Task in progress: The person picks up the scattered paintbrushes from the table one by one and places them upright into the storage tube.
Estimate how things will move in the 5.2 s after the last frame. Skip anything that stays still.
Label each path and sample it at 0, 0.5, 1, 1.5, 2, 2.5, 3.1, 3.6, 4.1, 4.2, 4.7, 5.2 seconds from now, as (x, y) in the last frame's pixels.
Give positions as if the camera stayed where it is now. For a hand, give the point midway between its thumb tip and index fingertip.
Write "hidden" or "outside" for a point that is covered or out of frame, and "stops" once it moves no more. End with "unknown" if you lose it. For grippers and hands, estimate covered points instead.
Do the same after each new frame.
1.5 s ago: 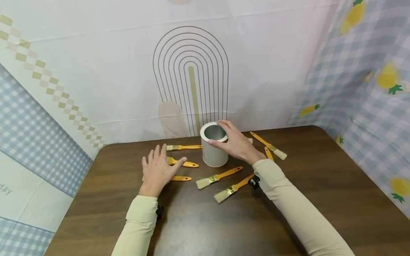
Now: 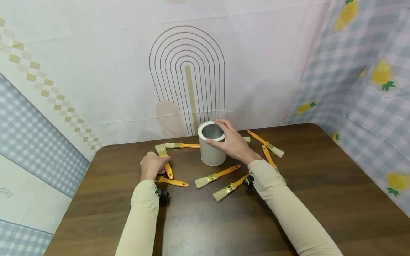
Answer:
wide yellow-handled paintbrush: (165, 161) (159, 154) (155, 152) (156, 137) (168, 123) (179, 108) (204, 116) (209, 135) stops
left hand: (168, 162) (163, 156) (159, 154) (161, 140) (172, 125) (184, 108) (205, 111) (208, 125) (205, 120) (202, 120) (169, 170) (164, 180)

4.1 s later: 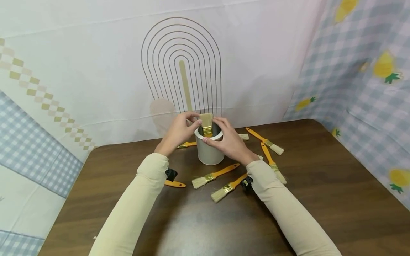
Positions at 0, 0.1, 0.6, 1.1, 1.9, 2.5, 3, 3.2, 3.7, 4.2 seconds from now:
yellow-handled paintbrush: (167, 183) (167, 183) (167, 183) (162, 181) (159, 175) (163, 176) (164, 147) (167, 133) (184, 107) (201, 110)
left hand: (202, 118) (198, 118) (165, 170) (160, 181) (162, 175) (167, 175) (168, 145) (170, 130) (185, 101) (202, 101)

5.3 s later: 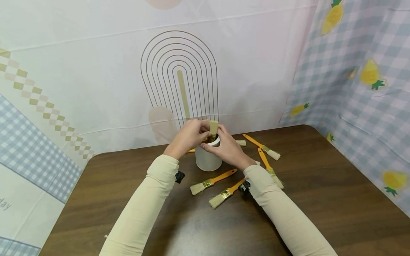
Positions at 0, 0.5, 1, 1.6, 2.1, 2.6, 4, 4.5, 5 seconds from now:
yellow-handled paintbrush: (190, 151) (190, 151) (186, 150) (176, 157) (162, 171) (162, 172) (169, 142) (180, 116) (196, 124)
left hand: (213, 132) (197, 123) (185, 148) (173, 155) (170, 164) (166, 168) (171, 134) (179, 108) (194, 112)

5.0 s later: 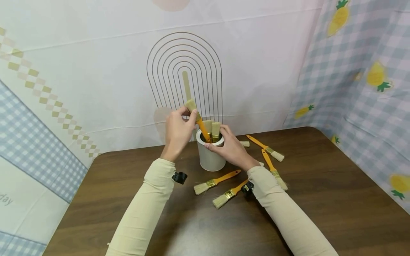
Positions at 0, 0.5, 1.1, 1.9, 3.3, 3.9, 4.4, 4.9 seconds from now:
yellow-handled paintbrush: (201, 124) (204, 137) stops
yellow-handled paintbrush: (217, 181) (217, 181) (217, 181) (217, 180) (190, 181) (188, 178) (185, 181) (181, 183)
left hand: (199, 112) (202, 129) (201, 131) (213, 183) (189, 175) (185, 176) (188, 182) (184, 185)

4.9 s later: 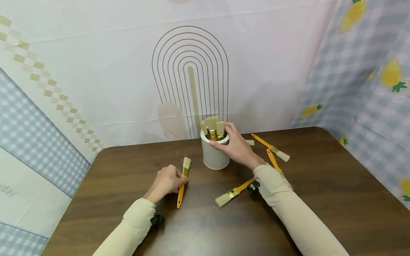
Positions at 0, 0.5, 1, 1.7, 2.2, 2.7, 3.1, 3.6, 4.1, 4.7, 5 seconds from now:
yellow-handled paintbrush: (183, 181) (188, 173) (188, 153) (193, 119) (207, 128) (209, 139) (209, 139) (203, 143) stops
left hand: (187, 183) (190, 172) (191, 152) (195, 113) (208, 118) (213, 133) (210, 134) (204, 136) (211, 135) stops
right hand: (215, 132) (216, 132) (215, 132) (215, 132) (214, 132) (215, 133) (215, 132) (216, 131) (216, 130) (244, 167) (242, 186)

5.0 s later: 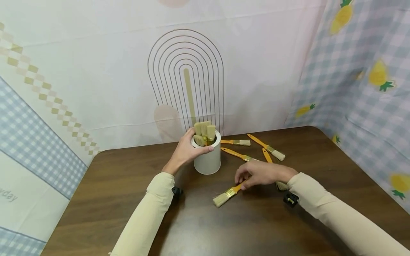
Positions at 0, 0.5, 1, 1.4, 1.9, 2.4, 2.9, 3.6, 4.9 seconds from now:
yellow-handled paintbrush: (236, 189) (240, 200) (241, 201) (240, 169) (233, 110) (210, 129) (204, 141) (194, 139) (194, 139)
right hand: (239, 185) (238, 200) (240, 200) (237, 165) (234, 105) (209, 117) (202, 134) (220, 122) (239, 165)

